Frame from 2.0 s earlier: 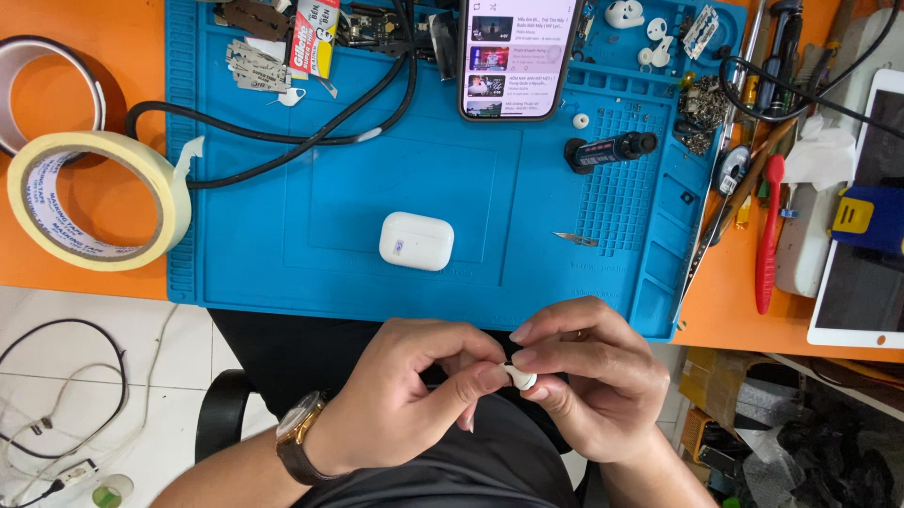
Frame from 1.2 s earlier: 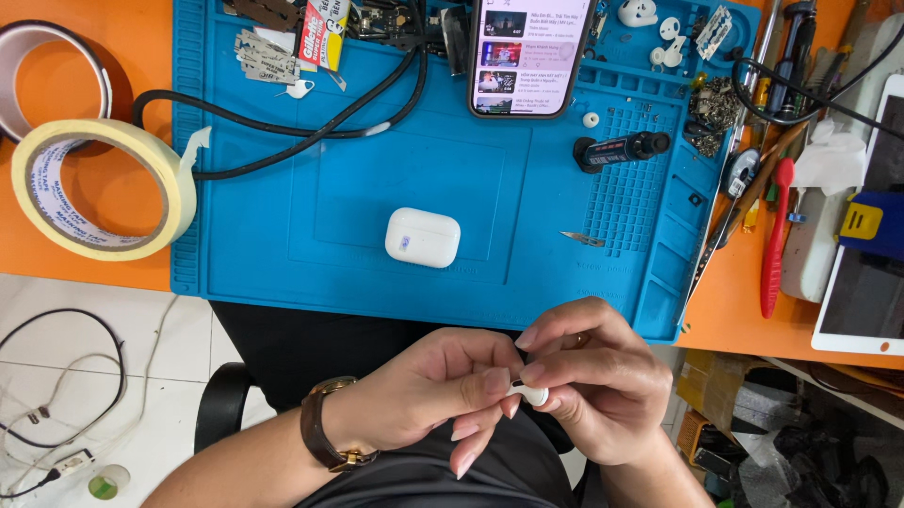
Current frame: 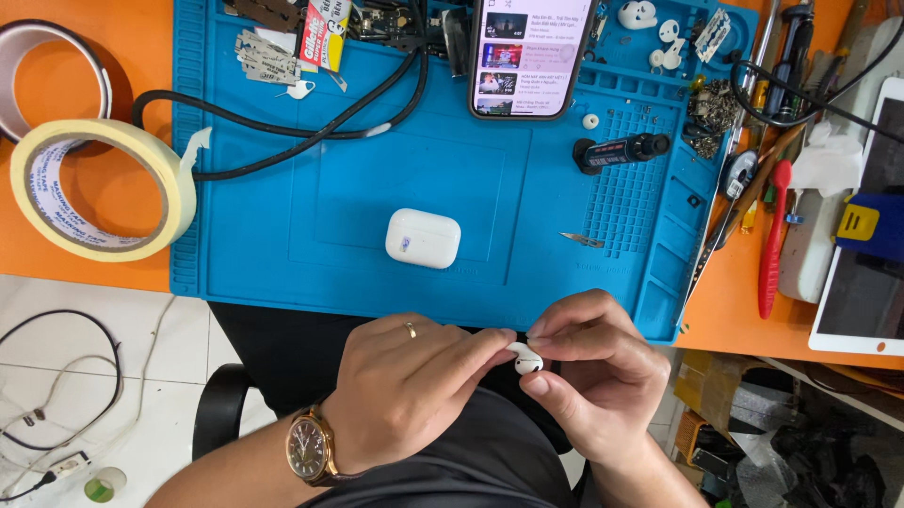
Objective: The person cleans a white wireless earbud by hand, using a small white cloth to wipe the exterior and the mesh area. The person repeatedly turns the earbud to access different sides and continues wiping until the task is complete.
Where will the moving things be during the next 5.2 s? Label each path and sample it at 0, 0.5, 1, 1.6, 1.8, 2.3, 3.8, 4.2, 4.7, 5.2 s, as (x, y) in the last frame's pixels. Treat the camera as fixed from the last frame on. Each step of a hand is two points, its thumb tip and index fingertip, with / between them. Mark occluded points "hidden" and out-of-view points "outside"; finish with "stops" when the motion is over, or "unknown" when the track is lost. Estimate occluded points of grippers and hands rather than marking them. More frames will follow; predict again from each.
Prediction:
white wireless earbud: (525, 358) (543, 348) (533, 347) (528, 361) (533, 363) (601, 322) (15, 338) (20, 336) (24, 351) (536, 316)
left hand: (513, 352)/(504, 341) (519, 369)/(518, 337) (520, 352)/(512, 330) (511, 355)/(514, 341) (509, 360)/(519, 340) (520, 270)/(529, 209) (48, 341)/(121, 307) (66, 342)/(139, 312) (222, 305)/(245, 281) (509, 323)/(511, 296)
right hand: (530, 376)/(539, 352) (566, 352)/(548, 336) (543, 360)/(539, 338) (533, 377)/(536, 350) (535, 379)/(540, 351) (611, 341)/(611, 314) (620, 302)/(620, 275) (580, 302)/(570, 286) (569, 301)/(560, 287) (519, 337)/(552, 298)

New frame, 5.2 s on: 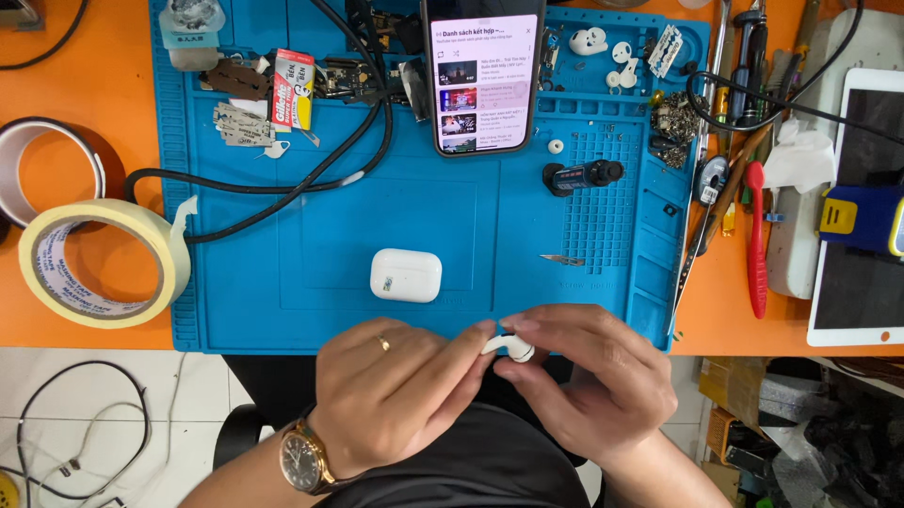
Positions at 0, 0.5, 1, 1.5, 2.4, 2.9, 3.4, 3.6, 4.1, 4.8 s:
white wireless earbud: (511, 346) (511, 346) (519, 347) (521, 344) (515, 354) (513, 368) (518, 363) (521, 362) (529, 373) (532, 375)
left hand: (486, 355)/(486, 328) (502, 359)/(510, 390) (507, 359)/(511, 387) (503, 354)/(505, 386) (496, 352)/(525, 355) (490, 358)/(522, 375) (493, 348)/(521, 379) (497, 348)/(505, 391) (505, 366)/(514, 403) (501, 376)/(518, 394)
right hand: (498, 368)/(525, 327) (511, 360)/(524, 326) (516, 364)/(529, 327) (518, 360)/(532, 325) (515, 371)/(540, 346) (507, 386)/(541, 364) (508, 384)/(543, 352) (512, 384)/(545, 352) (539, 400)/(545, 360) (548, 391)/(553, 354)

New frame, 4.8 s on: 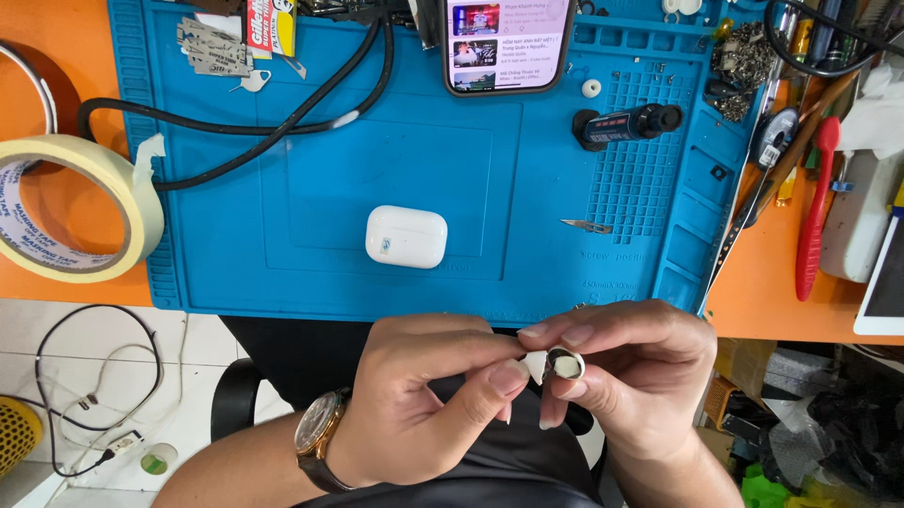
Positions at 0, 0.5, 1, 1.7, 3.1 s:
white wireless earbud: (551, 367) (558, 369) (559, 386) (557, 393) (329, 180)
left hand: (516, 370)/(533, 387) (520, 378)/(533, 369) (523, 397)/(549, 374) (521, 402)/(548, 380) (316, 183)/(292, 213)
right hand: (568, 385)/(576, 341) (576, 386)/(586, 345) (575, 396)/(586, 361) (575, 397)/(583, 364) (560, 286)/(564, 260)

